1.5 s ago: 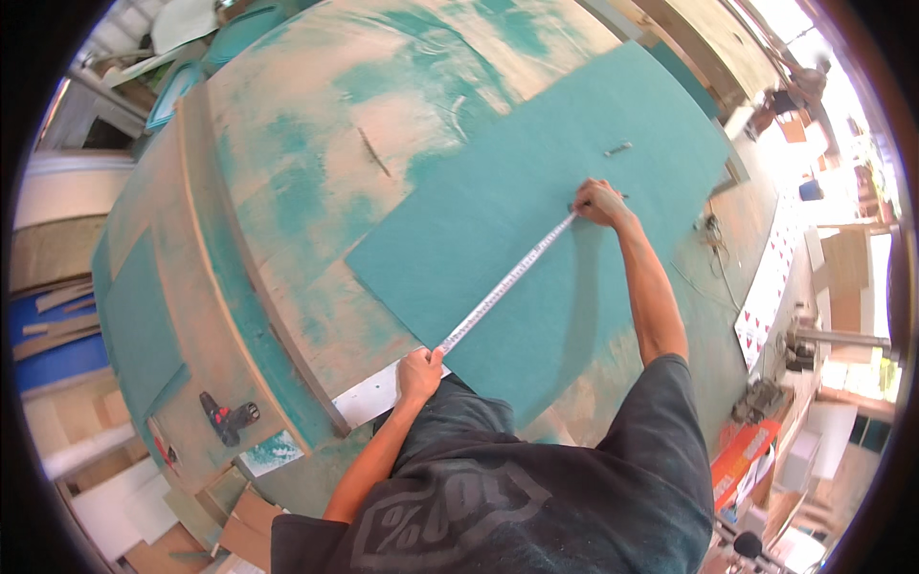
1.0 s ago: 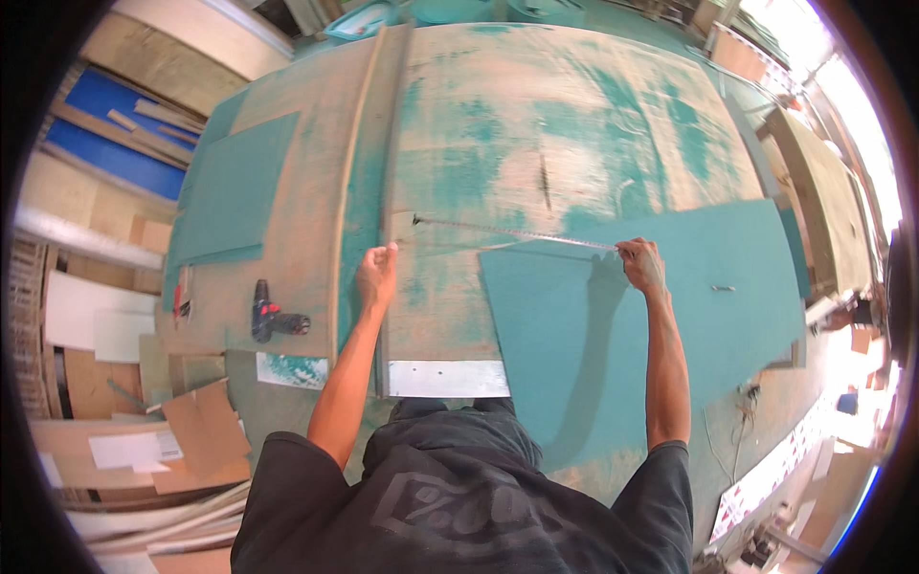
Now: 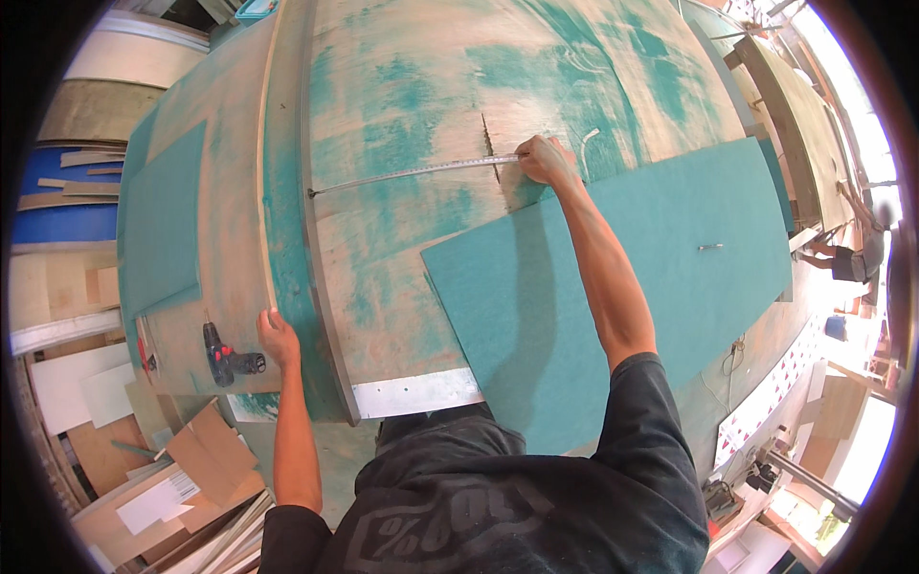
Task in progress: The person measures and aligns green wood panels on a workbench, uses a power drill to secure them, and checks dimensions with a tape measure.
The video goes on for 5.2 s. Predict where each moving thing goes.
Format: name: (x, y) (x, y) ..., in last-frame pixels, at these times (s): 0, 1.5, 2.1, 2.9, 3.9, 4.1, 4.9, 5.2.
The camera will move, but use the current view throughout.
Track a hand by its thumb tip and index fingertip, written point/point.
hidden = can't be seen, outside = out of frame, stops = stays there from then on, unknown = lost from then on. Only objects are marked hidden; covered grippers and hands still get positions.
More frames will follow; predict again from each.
black tape measure: (530, 159) (523, 162) (447, 227) (218, 322) stops
cordless power drill: (225, 359) (225, 359) (225, 359) (225, 359) (273, 281) (281, 282) (292, 276) (294, 273)
long wooden saw fence: (290, 208) (280, 219) (313, 215) (363, 167) stops
left hand: (273, 309)/(267, 311) (269, 314)/(268, 321) (283, 307)/(277, 311) (295, 296)/(289, 302) (298, 303)/(289, 276) (302, 304)/(304, 281) (293, 298)/(271, 272) (296, 296)/(270, 266)
right hand: (528, 159)/(518, 157) (521, 164)/(512, 164) (423, 204)/(422, 214) (224, 348)/(204, 316) (271, 309)/(278, 293) (280, 307)/(287, 295) (290, 300)/(299, 290) (295, 299)/(305, 289)

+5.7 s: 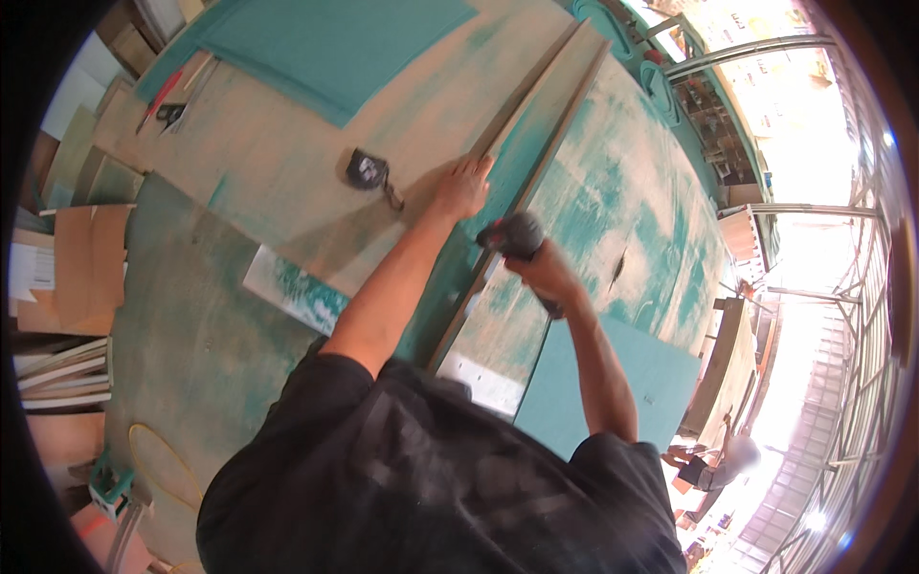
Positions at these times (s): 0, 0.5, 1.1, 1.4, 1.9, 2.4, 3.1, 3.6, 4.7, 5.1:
cordless power drill: (521, 244) (607, 116) (599, 95) (595, 93) (591, 95) (591, 94) (589, 92) (592, 95) (453, 129) (453, 129)
left hand: (482, 189)/(488, 161) (478, 193)/(496, 159) (477, 190)/(495, 157) (477, 189)/(496, 156) (479, 186)/(497, 157) (479, 185)/(495, 157) (475, 190)/(495, 157) (479, 193)/(495, 156) (467, 180)/(473, 151) (472, 172)/(482, 150)
right hand: (510, 262)/(516, 259) (594, 122)/(596, 126) (586, 101)/(589, 104) (582, 99)/(585, 102) (575, 100)/(581, 107) (573, 98)/(581, 104) (576, 106)/(581, 109) (575, 109)/(580, 110) (489, 208)/(498, 192) (517, 470)/(516, 472)

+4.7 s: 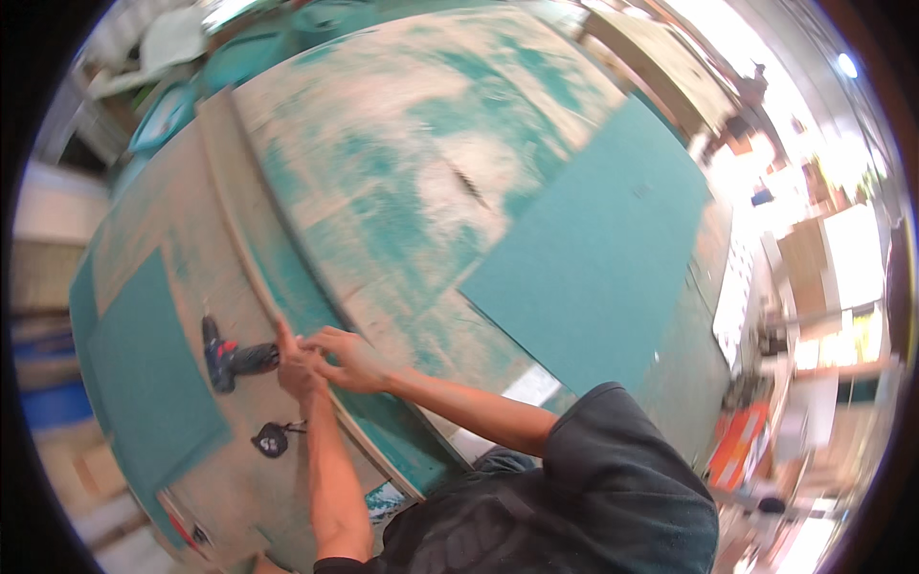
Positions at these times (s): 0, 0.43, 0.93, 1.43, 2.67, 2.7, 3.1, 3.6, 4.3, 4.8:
large green panel: (603, 251) (606, 244) (584, 254) (576, 244) (573, 256) (578, 263) (563, 308) (529, 281) (527, 262) (522, 245)
left hand: (304, 340)/(279, 320) (297, 332)/(279, 310) (523, 426)/(521, 426) (420, 446)/(419, 426) (475, 422)/(484, 416) (482, 428)/(493, 423) (504, 480)/(511, 491) (515, 417)/(498, 416) unknown
right hand: (323, 364)/(312, 343) (623, 401)/(627, 397) (613, 377)/(606, 379) (664, 334)/(655, 334) (649, 338)/(647, 334) (647, 343)/(645, 340) (659, 357)/(649, 358) (654, 337)/(646, 339) (647, 320)/(636, 323) (631, 290)/(621, 295)

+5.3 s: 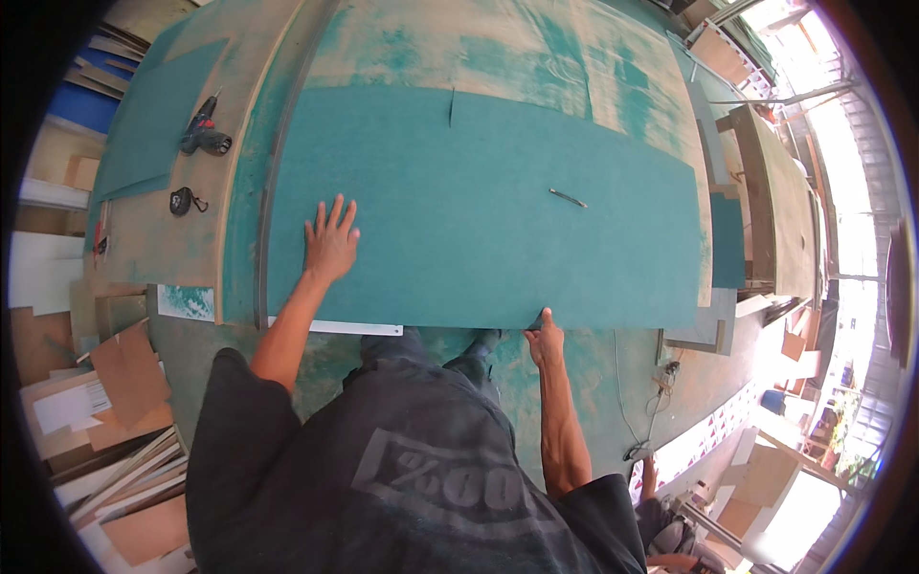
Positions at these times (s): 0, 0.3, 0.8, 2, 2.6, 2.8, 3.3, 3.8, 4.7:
large green panel: (488, 208) (492, 207) (496, 203) (484, 163) (489, 150) (487, 135) (502, 99) (559, 79) hidden
narrow green panel piece: hidden hidden hidden hidden hidden hidden hidden (396, 42) (401, 19)
left hand: (356, 236)/(351, 203) (359, 330)/(345, 265) (358, 326)/(343, 260) unknown
right hand: (547, 310)/(534, 313) (548, 337)/(561, 312) (585, 328)/(566, 280) (593, 279)/(567, 228) (594, 269)/(569, 217) (593, 256)/(568, 204) (594, 205)/(567, 156) (598, 154)/(576, 108) unknown

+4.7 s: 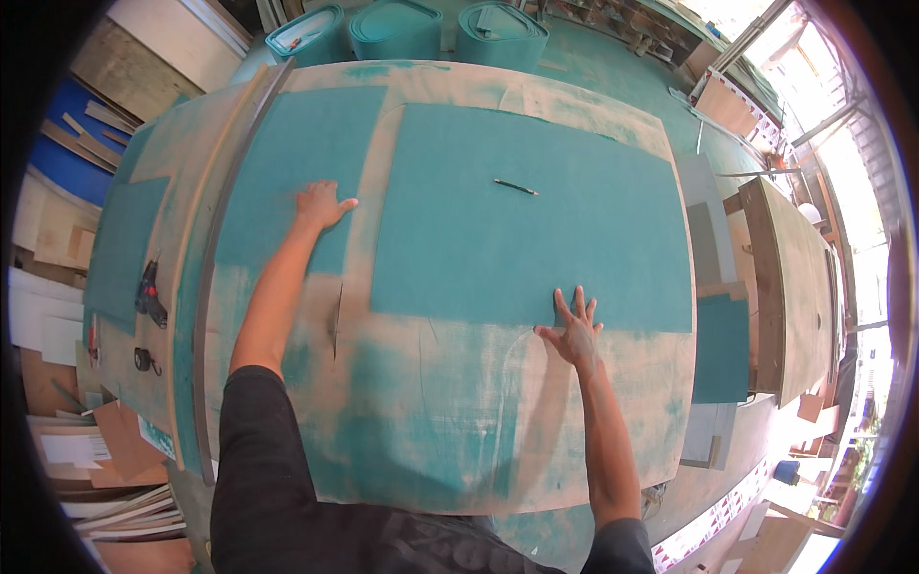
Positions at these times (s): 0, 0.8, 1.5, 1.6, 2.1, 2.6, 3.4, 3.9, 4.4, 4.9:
narrow green panel piece: (302, 172) (244, 169) outside outside outside (453, 553) (662, 501) (678, 466) (697, 358) (690, 348)
left hand: (350, 203)/(327, 181) (218, 165)/(206, 152) outside outside outside (382, 563)/(376, 561) (511, 535)/(502, 534) (577, 484)/(572, 488) (599, 543)/(596, 544) (635, 539)/(626, 543)

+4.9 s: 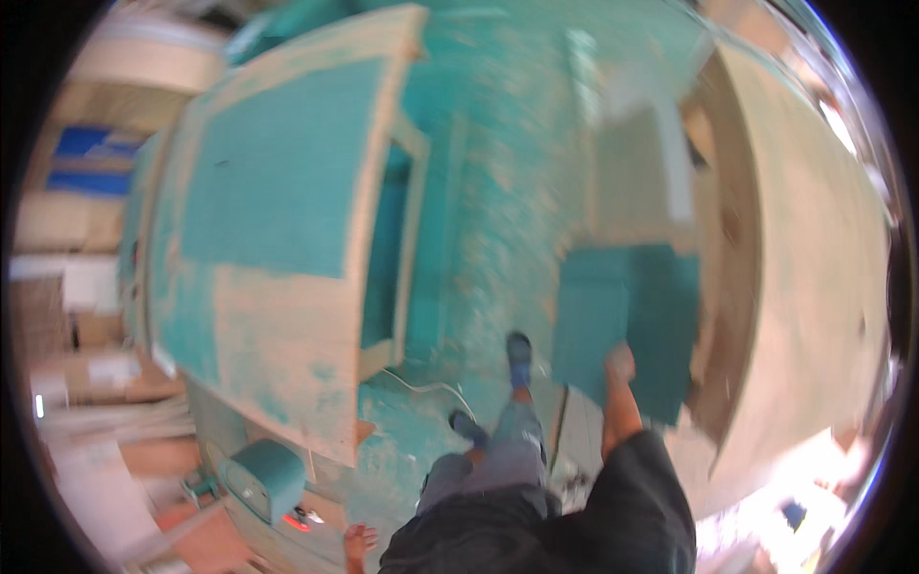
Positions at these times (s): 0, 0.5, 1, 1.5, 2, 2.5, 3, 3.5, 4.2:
left hand: (362, 518)/(364, 518) (412, 519)/(420, 518) (421, 539)/(426, 535) (398, 532)/(403, 529) (275, 486)/(280, 484) (271, 464)/(274, 463) (238, 469)/(244, 466) (170, 412)/(176, 412) (103, 385)/(105, 386)
right hand: (618, 352)/(624, 350) (538, 401)/(547, 400) (438, 413)/(440, 407) (362, 372)/(357, 367) (362, 376)/(374, 371) (271, 357)/(272, 361) (199, 335)/(198, 336) (208, 332)/(209, 326) (204, 331)/(207, 327)

